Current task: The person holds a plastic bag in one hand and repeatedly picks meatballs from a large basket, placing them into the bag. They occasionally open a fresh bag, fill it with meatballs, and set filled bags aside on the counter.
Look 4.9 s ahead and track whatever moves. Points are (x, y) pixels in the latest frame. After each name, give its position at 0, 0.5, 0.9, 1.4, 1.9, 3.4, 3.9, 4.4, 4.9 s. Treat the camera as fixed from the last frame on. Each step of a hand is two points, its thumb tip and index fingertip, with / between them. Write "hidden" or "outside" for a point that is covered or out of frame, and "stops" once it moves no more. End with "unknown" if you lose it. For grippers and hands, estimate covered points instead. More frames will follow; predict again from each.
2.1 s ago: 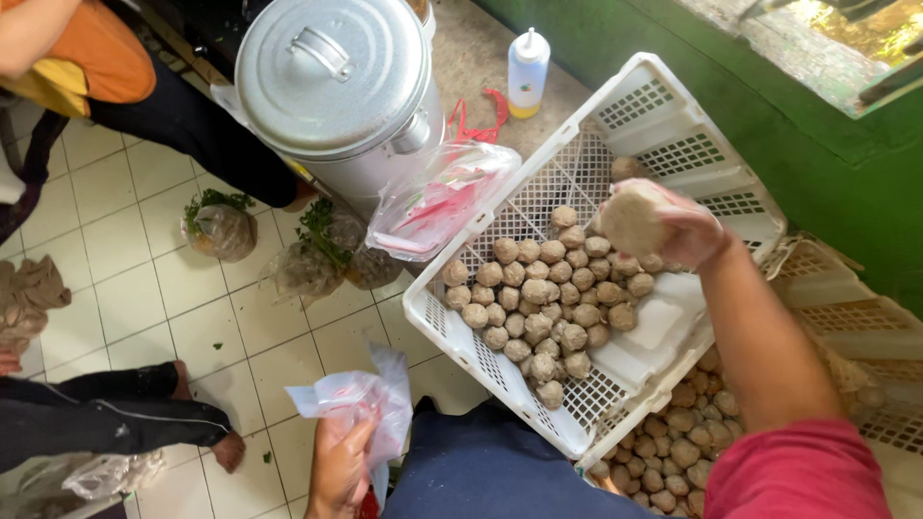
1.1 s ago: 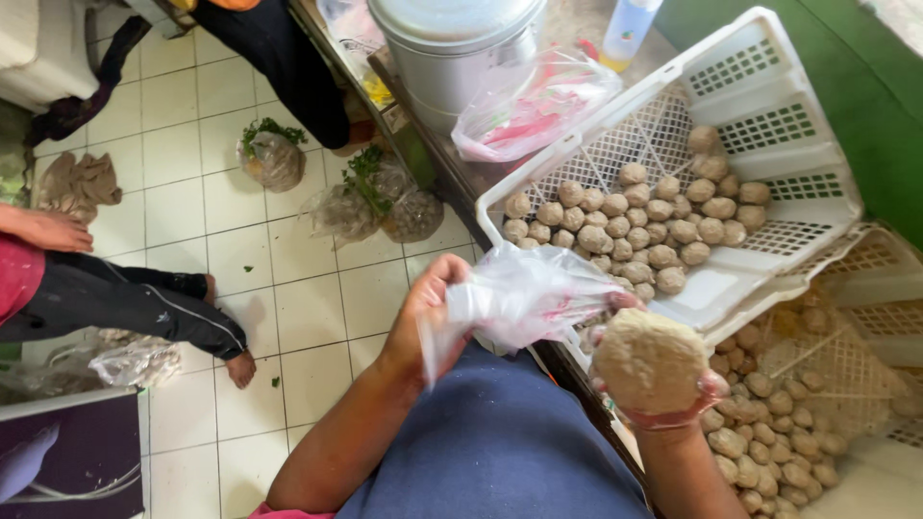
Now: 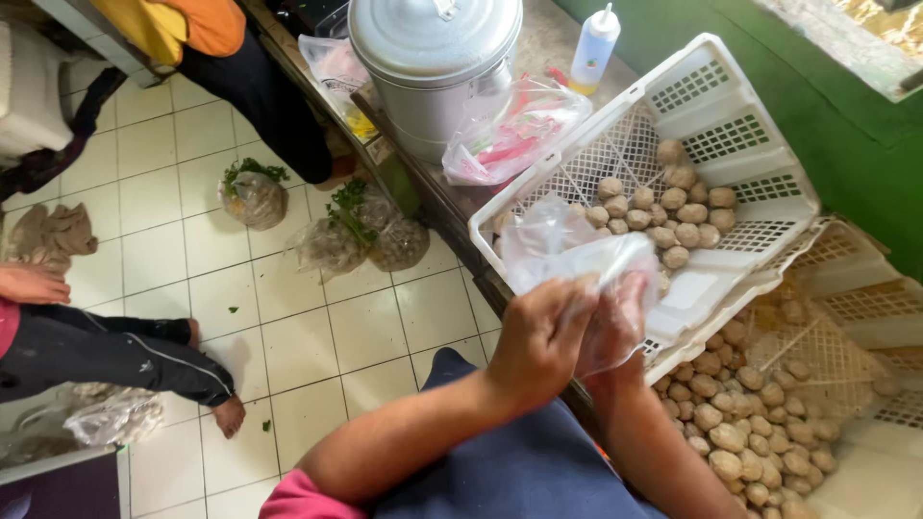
giant meatball: (617, 310) (828, 280) (664, 195) (312, 309) (79, 342) hidden hidden hidden hidden
thin translucent plastic bag: (577, 274) (649, 222) (546, 281) (302, 305) (64, 338) hidden hidden hidden hidden
clear pack of pink-printed plastic bags: (512, 133) (512, 133) (512, 133) (512, 133) (512, 133) (524, 143) (522, 159) (506, 163) (517, 159)
left hand: (588, 292)/(593, 290) (591, 130)/(595, 156) (498, 238)/(498, 254) (277, 292)/(280, 280) (27, 295)/outside (508, 138)/(504, 145) (512, 155)/(518, 152) (518, 162)/(522, 147) (510, 157)/(519, 135)
right hand: (625, 279)/(612, 255) (732, 272)/(760, 250) (616, 244)/(641, 211) (509, 331)/(498, 302) (677, 378)/(689, 367) (639, 346)/(652, 339) (562, 185)/(571, 175) (530, 152)/(515, 131) (533, 158)/(521, 151)

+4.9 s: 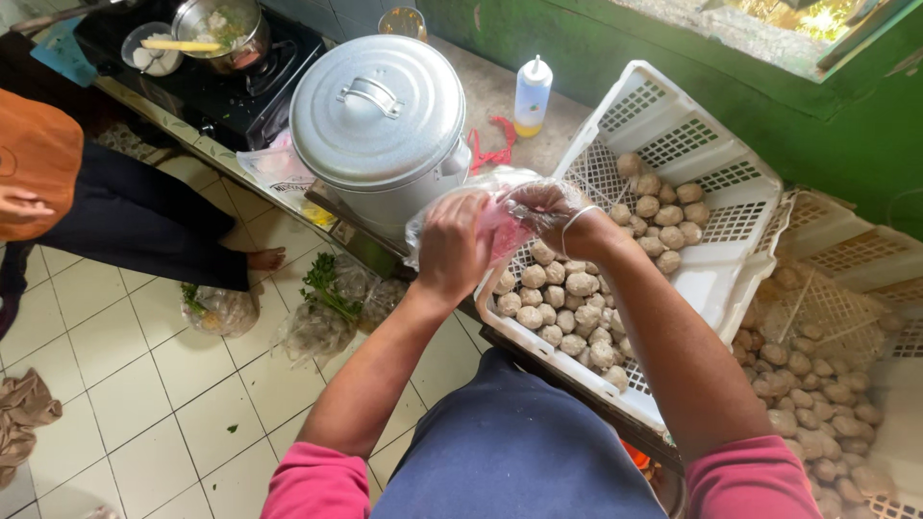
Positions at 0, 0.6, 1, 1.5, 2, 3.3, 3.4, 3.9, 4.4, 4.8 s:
clear pack of pink-printed plastic bags: (498, 223) (505, 218) (474, 209) (483, 211) (497, 184) (518, 190) stops
clear plastic bag with red print: hidden (541, 180) (525, 191) (647, 223) (716, 332) (690, 351) (664, 342) (565, 346) (601, 333) (618, 340)
left hand: (488, 221)/(491, 199) (522, 215)/(511, 199) (503, 220)/(492, 203) (517, 231)/(519, 195) (545, 252)/(533, 192) (617, 370)/(635, 341) (611, 381)/(637, 353) (574, 434)/(589, 405) (582, 347)/(596, 316) (583, 343)/(589, 331)
right hand: (508, 215)/(495, 210) (553, 199)/(547, 208) (537, 222)/(529, 233) (840, 218)/(809, 228) (819, 364)/(810, 359) (867, 402)/(873, 348) (899, 443)/outside (566, 365)/(556, 338) (580, 348)/(586, 332) (733, 442)/(734, 410)

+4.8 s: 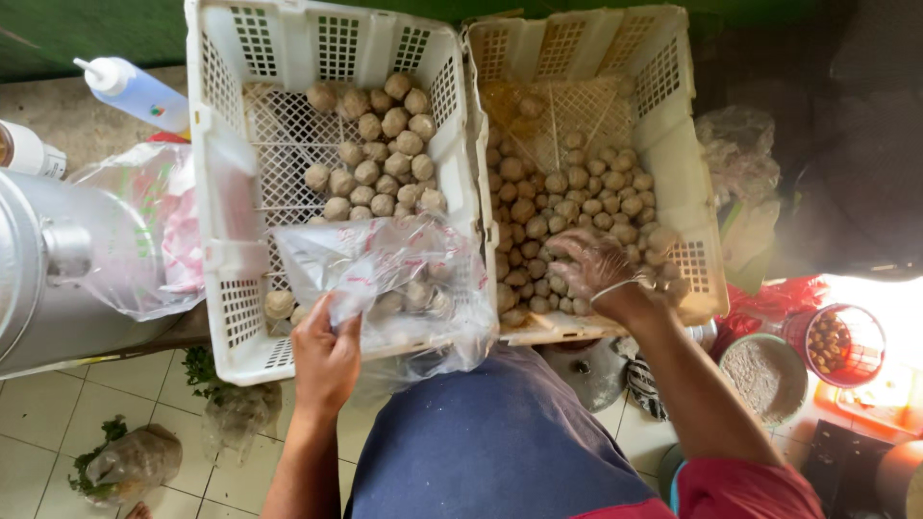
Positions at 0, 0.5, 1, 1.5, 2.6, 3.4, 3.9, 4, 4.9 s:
left hand: (358, 309)/(358, 293) (352, 309)/(356, 298) (383, 327)/(380, 302) (386, 324)/(383, 298) (380, 337)/(377, 311) stops
right hand: (544, 283)/(533, 255) (570, 179)/(565, 155) (510, 180)/(511, 167) (445, 135)/(429, 126) (542, 152)/(538, 128) (499, 179)/(492, 162) (531, 224)/(519, 200) (545, 206)/(526, 189) (509, 107)/(504, 97)

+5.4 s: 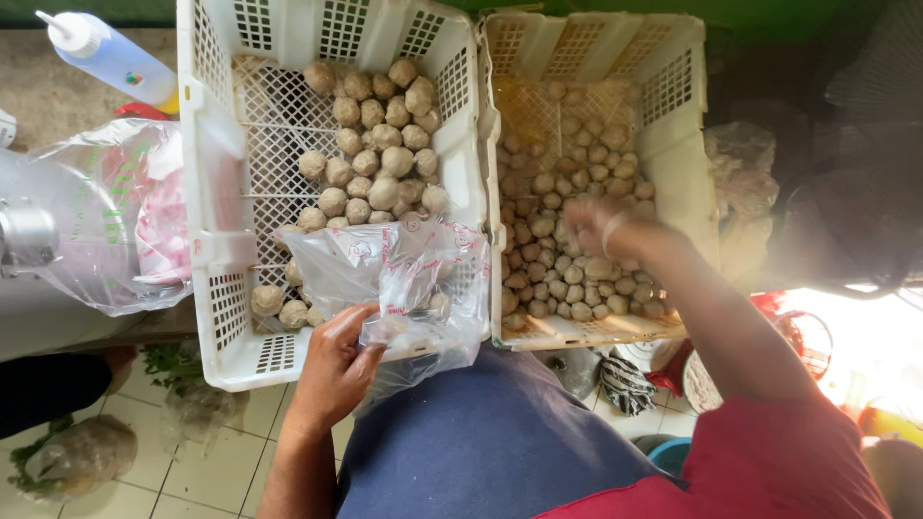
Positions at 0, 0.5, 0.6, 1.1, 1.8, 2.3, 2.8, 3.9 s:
clear plastic bag with red print: (397, 288) (394, 287) (396, 283) (400, 289) (385, 290) (379, 290) (376, 288) (391, 283)
left hand: (380, 338)/(386, 311) (381, 340)/(387, 308) (381, 340)/(387, 307) (379, 337)/(382, 319) (360, 335)/(363, 320) (356, 336)/(360, 317) (352, 337)/(356, 317) (387, 323)/(393, 303)
right hand: (572, 244)/(567, 226) (602, 252)/(602, 229) (591, 254)/(590, 239) (480, 155)/(473, 124) (543, 175)/(546, 143) (526, 314)/(494, 292) (550, 203)/(553, 190) (604, 251)/(611, 237)

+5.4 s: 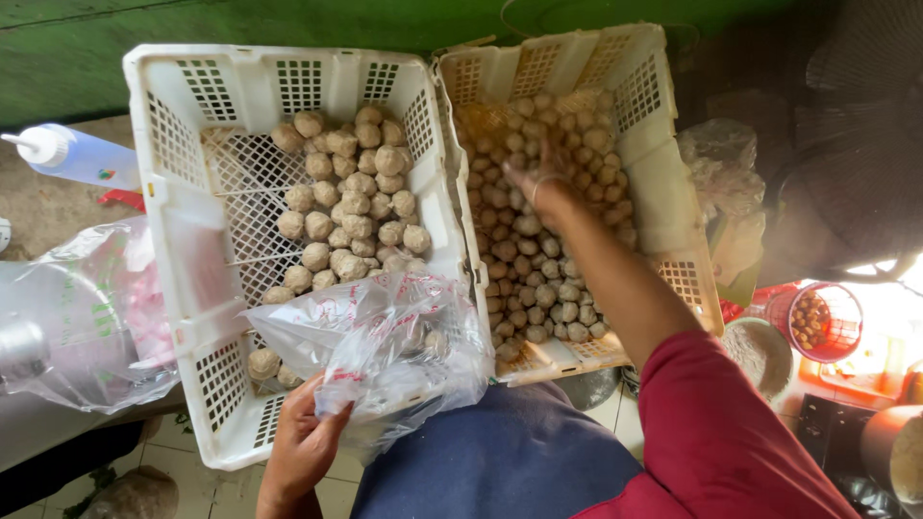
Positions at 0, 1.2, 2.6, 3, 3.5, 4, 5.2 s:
clear plastic bag with red print: (382, 346) (374, 343) (368, 334) (367, 335) (381, 338) stops
small round meatball: hidden hidden (561, 197) (561, 242) (490, 257) (516, 297) hidden
left hand: (350, 401)/(359, 382) (340, 393)/(351, 376) (341, 385)/(354, 371) (348, 384)/(360, 370) (373, 375)/(384, 365) (384, 387)/(396, 377) (389, 399)/(375, 388)
right hand: (512, 167)/(553, 131) (527, 345)/(492, 327) (571, 186)/(546, 160) (586, 261)/(568, 193) (527, 253)/(498, 218) (564, 290)/(540, 257) (449, 118)/(449, 106)

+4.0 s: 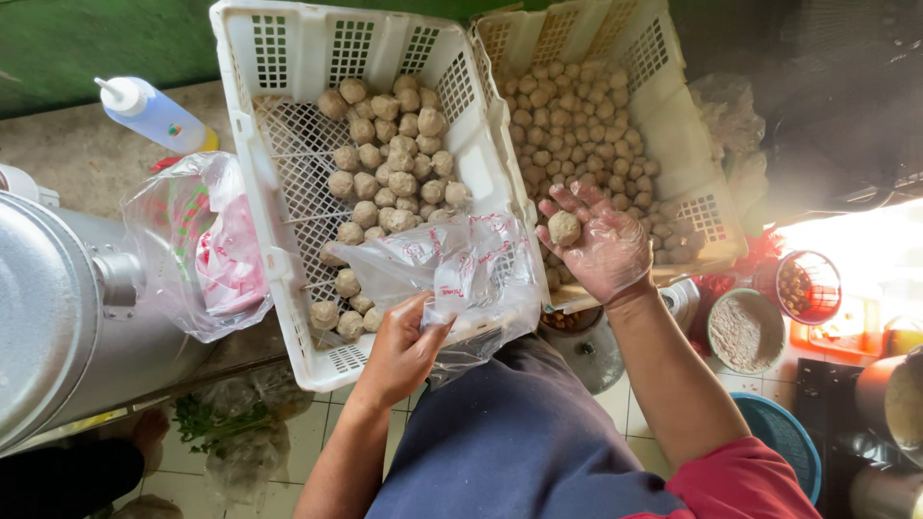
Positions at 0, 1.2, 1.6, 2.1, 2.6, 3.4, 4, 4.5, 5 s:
clear plastic bag with red print: (447, 281) (446, 280) (433, 270) (426, 284) (421, 289) (409, 275) (421, 272) (443, 262) (424, 262)
left hand: (449, 320)/(459, 311) (454, 332)/(439, 324) (444, 309)/(427, 311) (422, 329)/(423, 326) (405, 328)/(409, 327) (374, 301)/(386, 287) (415, 287)/(418, 287) (465, 311)/(456, 290) (438, 306)/(436, 300)
right hand: (610, 213)/(583, 189) (482, 81)/(480, 72) (579, 145)/(583, 118) (600, 241)/(623, 206) (594, 183)/(590, 162) (569, 215)/(569, 206) (582, 230)/(584, 207) (636, 295)/(643, 288) (300, 112)/(295, 65)

